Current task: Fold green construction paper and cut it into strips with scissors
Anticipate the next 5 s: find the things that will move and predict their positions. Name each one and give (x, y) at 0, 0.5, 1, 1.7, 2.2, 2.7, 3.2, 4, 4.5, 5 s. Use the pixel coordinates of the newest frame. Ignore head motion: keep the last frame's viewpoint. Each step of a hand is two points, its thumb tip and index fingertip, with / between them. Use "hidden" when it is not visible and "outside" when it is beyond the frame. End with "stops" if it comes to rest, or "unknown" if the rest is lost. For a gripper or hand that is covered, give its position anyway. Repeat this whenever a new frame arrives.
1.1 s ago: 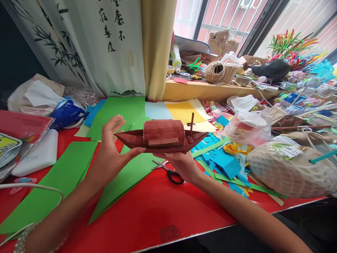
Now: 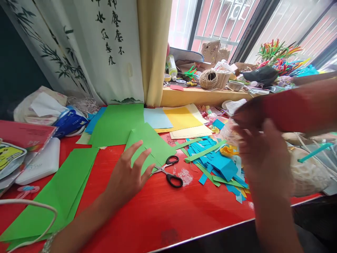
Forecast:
black-handled scissors: (167, 171) (167, 171) (167, 171) (170, 174) (175, 161) stops
large folded green paper sheet: (149, 146) (149, 146) (137, 163) (137, 165) (141, 166) (151, 172) (155, 175) (154, 175) (152, 176) (156, 179)
left hand: (150, 165)/(151, 150) (150, 164)/(151, 152) (135, 155)/(127, 147) (133, 146)/(130, 144) (135, 148)/(132, 142) (143, 150)/(139, 144) (149, 153)/(149, 147) (149, 154)/(149, 147) (149, 155)/(149, 148) (151, 159)/(151, 153)

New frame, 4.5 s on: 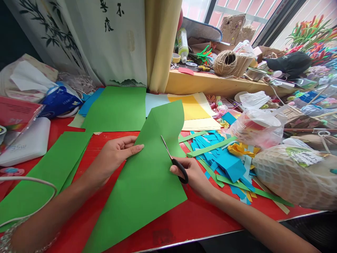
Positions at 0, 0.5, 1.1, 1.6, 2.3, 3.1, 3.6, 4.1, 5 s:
black-handled scissors: (174, 162) (175, 161) (175, 161) (177, 161) (176, 160) (178, 159) (178, 158) (181, 154) (214, 132)
large folded green paper sheet: (146, 176) (150, 179) (152, 187) (155, 191) (154, 192) (158, 198) (158, 200) (157, 204) (124, 189)
left hand: (145, 148)/(147, 139) (148, 152)/(149, 144) (150, 156)/(154, 150) (153, 159)/(158, 151) (154, 160)/(159, 155) (155, 167)/(162, 160) (157, 170)/(164, 163) (159, 170)/(164, 164) (147, 161)/(144, 139)
right hand: (168, 170)/(180, 175) (169, 170)/(179, 175) (169, 170)/(179, 175) (170, 168)/(174, 174) (169, 168)/(177, 174) (171, 165)/(174, 171) (171, 164)/(172, 166) (174, 157)/(172, 160) (203, 130)/(204, 122)

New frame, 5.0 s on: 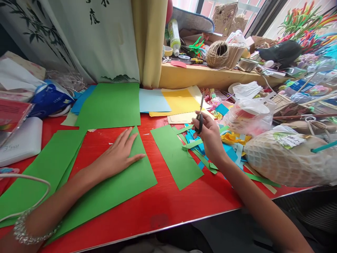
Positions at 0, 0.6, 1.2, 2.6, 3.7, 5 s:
black-handled scissors: (200, 118) (191, 124) (194, 136) stops
large folded green paper sheet: (121, 181) (128, 184) (130, 187) (154, 211) (167, 119) (201, 102)
rectangular green paper offcut: (176, 155) (176, 155) (176, 155) (176, 155) (176, 155) (124, 170)
left hand: (142, 154)/(138, 134) (134, 142)/(134, 140) (139, 140)/(141, 139) (152, 152)/(149, 156) (146, 147)/(150, 141) (133, 158)/(122, 152)
right hand: (194, 120)/(195, 112) (192, 129)/(193, 113) (189, 123)/(190, 116) (152, 166)/(165, 173) (190, 126)/(184, 128) (211, 113)/(206, 109)

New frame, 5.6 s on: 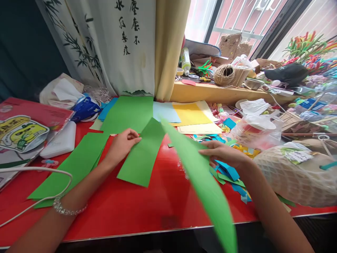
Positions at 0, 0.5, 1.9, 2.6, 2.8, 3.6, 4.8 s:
large folded green paper sheet: (203, 179) (181, 167) (155, 132) (151, 182) (155, 185) (153, 164) (144, 157)
rectangular green paper offcut: (143, 153) (139, 130) hidden (136, 131) stops
left hand: (141, 138)/(137, 138) (127, 130)/(125, 121) unknown
right hand: (199, 153)/(196, 155) (195, 155)/(193, 153) (195, 147)/(205, 158) (191, 225)/(183, 204) (192, 203)/(188, 189) (171, 155)/(180, 157) (163, 140)/(163, 138)

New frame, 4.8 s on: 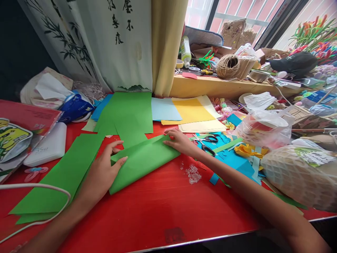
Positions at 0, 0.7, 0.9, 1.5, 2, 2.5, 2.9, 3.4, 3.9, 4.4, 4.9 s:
large folded green paper sheet: (143, 162) (152, 166) (154, 160) (156, 161) stops
left hand: (126, 155)/(122, 143) (127, 153)/(120, 137) (125, 150)/(121, 139) (126, 153)/(123, 147) (126, 154)/(124, 152) (124, 152)/(122, 149) stops
right hand: (164, 141)/(163, 138) (182, 147)/(177, 144) (184, 145)/(181, 144) (188, 142)/(188, 149) (187, 142)/(187, 149) (187, 144)/(185, 146) (187, 144)/(188, 151) (190, 142)/(196, 152) (190, 142)/(192, 149) stops

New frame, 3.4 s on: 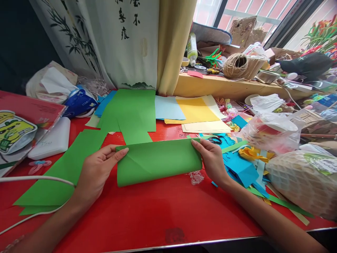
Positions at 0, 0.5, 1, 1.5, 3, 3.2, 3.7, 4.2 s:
large folded green paper sheet: (159, 161) (159, 162) (159, 161) (159, 161) (158, 209) (159, 208) (164, 206) (162, 203)
left hand: (127, 151)/(126, 147) (127, 151)/(124, 148) (127, 149)/(124, 146) (126, 149)/(124, 146) (179, 150)/(178, 154) (183, 147)/(181, 151) (172, 141)/(169, 147) (160, 137)/(157, 142)
right hand: (194, 142)/(200, 152) (195, 142)/(196, 150) (194, 143)/(197, 151) (194, 143)/(195, 150) (179, 154)/(179, 160) (179, 154)/(185, 161) (181, 156)/(192, 161) (185, 146)/(187, 151)

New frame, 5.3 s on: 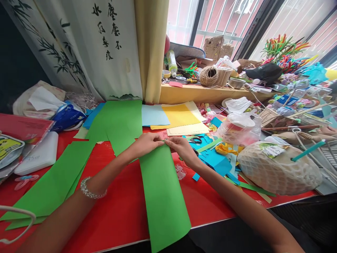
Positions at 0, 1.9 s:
large folded green paper sheet: (163, 191) (160, 142)
left hand: (165, 140)/(163, 146) (183, 163)/(184, 160)
right hand: (165, 141)/(165, 146) (172, 135)/(168, 146)

